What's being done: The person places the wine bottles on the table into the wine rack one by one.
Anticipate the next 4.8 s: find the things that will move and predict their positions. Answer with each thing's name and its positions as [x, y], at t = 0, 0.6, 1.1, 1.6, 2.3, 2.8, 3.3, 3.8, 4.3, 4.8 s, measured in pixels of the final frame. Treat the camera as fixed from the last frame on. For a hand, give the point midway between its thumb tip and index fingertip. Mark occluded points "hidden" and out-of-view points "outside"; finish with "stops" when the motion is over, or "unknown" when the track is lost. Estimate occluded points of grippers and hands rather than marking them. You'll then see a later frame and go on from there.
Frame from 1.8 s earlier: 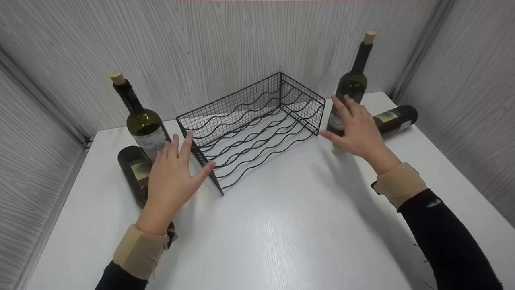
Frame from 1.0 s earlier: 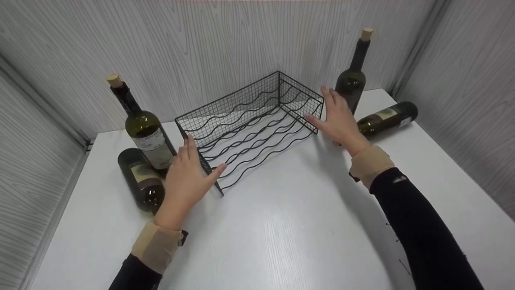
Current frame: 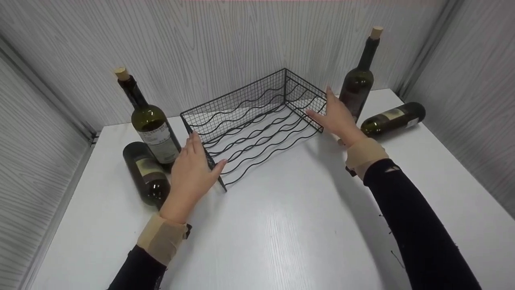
black wire wine rack: [255, 128] [257, 127] [259, 125] [260, 124] [266, 121] stops
left hand: [206, 142] [206, 142] [204, 141] [199, 140] [197, 140] [196, 141] [195, 143] stops
right hand: [314, 94] [314, 96] [313, 96] [315, 97] [316, 100] [316, 102] [316, 103] [309, 87] stops

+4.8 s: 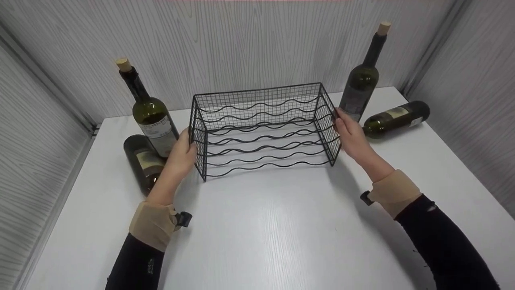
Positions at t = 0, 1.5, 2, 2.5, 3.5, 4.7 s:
right hand: [333, 110] [332, 110] [334, 110] [356, 92] [380, 69] [364, 84]

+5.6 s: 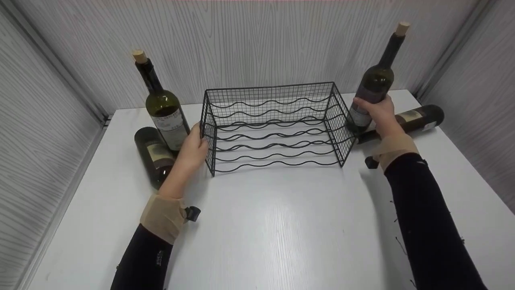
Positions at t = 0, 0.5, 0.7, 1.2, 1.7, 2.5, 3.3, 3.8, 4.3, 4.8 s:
dark green corked wine bottle: [376, 83] [376, 83] [376, 83] [376, 84] [377, 85] [380, 80] [383, 69] [380, 67] [371, 68] [354, 74]
right hand: [362, 90] [363, 93] [363, 93] [364, 94] [363, 94] [366, 89] [369, 76] [370, 72] [362, 71] [344, 73]

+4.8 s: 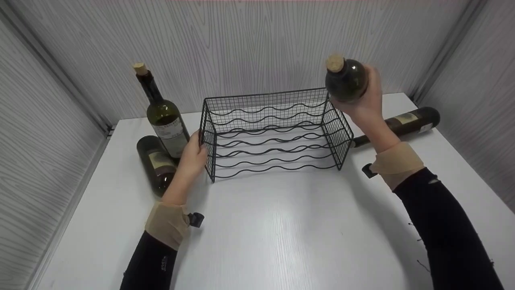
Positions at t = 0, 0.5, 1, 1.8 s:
dark green corked wine bottle: [347, 80] [333, 92] [317, 107] [307, 120]
left hand: [199, 132] [199, 132] [200, 132] [244, 132]
right hand: [338, 79] [325, 84] [314, 91] [302, 101]

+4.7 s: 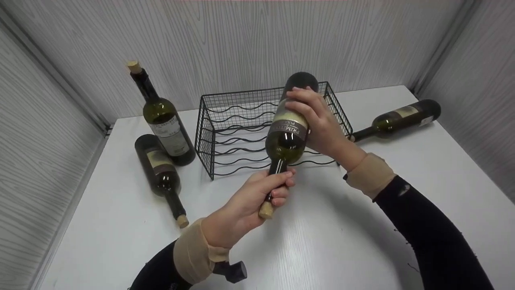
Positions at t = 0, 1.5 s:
dark green corked wine bottle: [289, 131] [265, 125]
left hand: [290, 170] [268, 165]
right hand: [286, 110] [327, 84]

